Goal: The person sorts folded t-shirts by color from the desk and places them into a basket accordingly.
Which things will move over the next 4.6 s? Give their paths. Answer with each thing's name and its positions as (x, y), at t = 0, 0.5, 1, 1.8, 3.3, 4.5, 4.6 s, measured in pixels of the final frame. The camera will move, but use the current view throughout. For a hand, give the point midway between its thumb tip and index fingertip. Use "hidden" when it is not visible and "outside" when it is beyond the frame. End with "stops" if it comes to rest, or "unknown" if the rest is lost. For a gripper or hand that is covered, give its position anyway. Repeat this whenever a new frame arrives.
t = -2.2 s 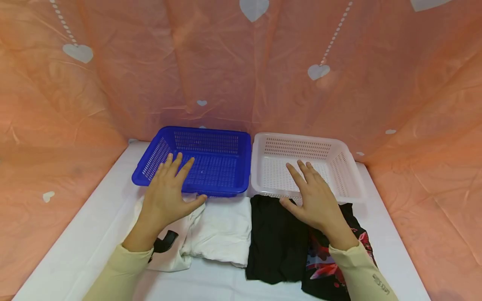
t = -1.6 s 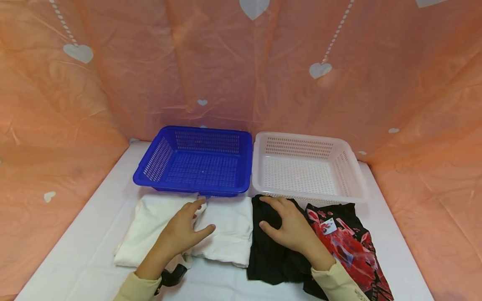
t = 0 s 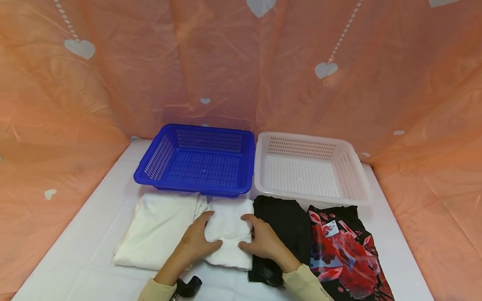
small folded white t-shirt: (227, 232) (229, 234) (230, 238) (221, 179) (207, 169) stops
left hand: (214, 226) (217, 226) (218, 230) (199, 176) (192, 165) (187, 168) (185, 172)
right hand: (238, 231) (235, 236) (240, 239) (234, 187) (219, 169) (207, 175) (207, 178)

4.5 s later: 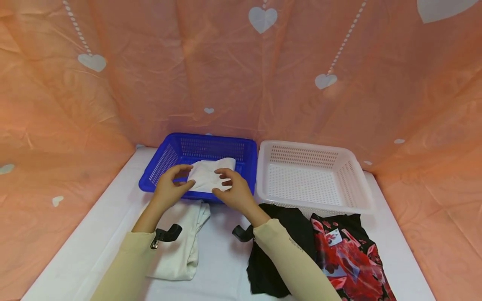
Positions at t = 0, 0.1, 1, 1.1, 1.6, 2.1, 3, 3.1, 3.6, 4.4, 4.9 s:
left hand: (190, 175) (188, 179) (165, 212) (162, 215) (144, 221) (146, 226) (152, 229) (152, 229) (154, 229) (151, 226) (148, 225)
right hand: (210, 181) (210, 184) (195, 218) (194, 221) (191, 231) (185, 236) (181, 236) stops

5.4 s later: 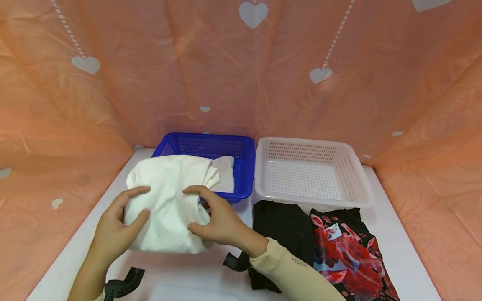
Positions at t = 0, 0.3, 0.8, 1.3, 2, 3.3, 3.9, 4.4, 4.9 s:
large folded off-white t-shirt: (169, 203) (177, 185) (185, 158) (197, 146) (206, 161) (208, 172) stops
left hand: (146, 200) (150, 184) (160, 163) (173, 145) (186, 157) (185, 165) (194, 156) (220, 167) (238, 192)
right hand: (184, 210) (193, 189) (205, 158) (214, 147) (218, 158) (218, 165) (228, 163) (243, 170) (274, 191)

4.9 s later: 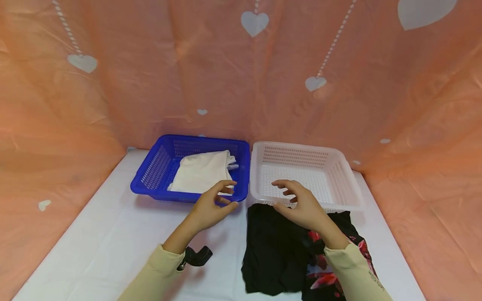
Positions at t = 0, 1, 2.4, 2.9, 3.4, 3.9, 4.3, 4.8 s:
folded plain black t-shirt: (276, 249) (276, 249) (272, 249) (270, 251) (272, 246) (279, 228) (285, 205) (290, 177)
left hand: (235, 194) (246, 228) (258, 237) (255, 240) (256, 238) (261, 222) (265, 199) (269, 172)
right hand: (270, 194) (291, 230) (282, 238) (282, 241) (286, 239) (295, 223) (304, 200) (308, 176)

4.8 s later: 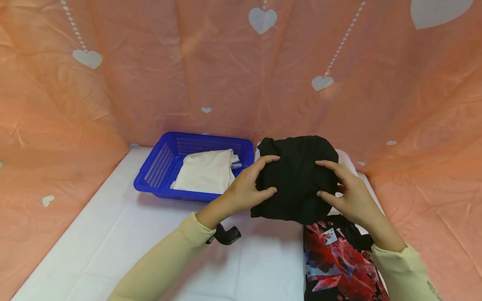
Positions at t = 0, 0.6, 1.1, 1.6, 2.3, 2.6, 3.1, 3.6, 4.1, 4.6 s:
folded plain black t-shirt: (296, 179) (302, 159) (299, 169) (296, 175) (299, 178) stops
left hand: (275, 174) (282, 155) (284, 162) (281, 167) (286, 169) (283, 175) (285, 176) (289, 166) (297, 181) (311, 232)
right hand: (315, 178) (318, 159) (314, 166) (309, 171) (312, 173) (312, 176) (311, 181) (318, 179) (325, 193) (340, 232)

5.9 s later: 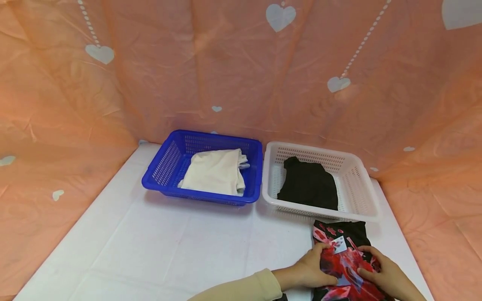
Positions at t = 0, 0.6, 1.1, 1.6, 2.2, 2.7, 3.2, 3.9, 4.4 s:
black t-shirt with red floral print: (350, 268) (349, 268) (347, 269) (347, 270) (348, 252) (348, 224) (341, 188) (318, 172) (314, 179)
left hand: (332, 264) (331, 263) (332, 266) (336, 270) (332, 247) (325, 218) (314, 181) (296, 168) (294, 176)
right hand: (354, 259) (353, 259) (350, 261) (353, 263) (363, 243) (369, 220) (363, 186) (333, 164) (327, 171)

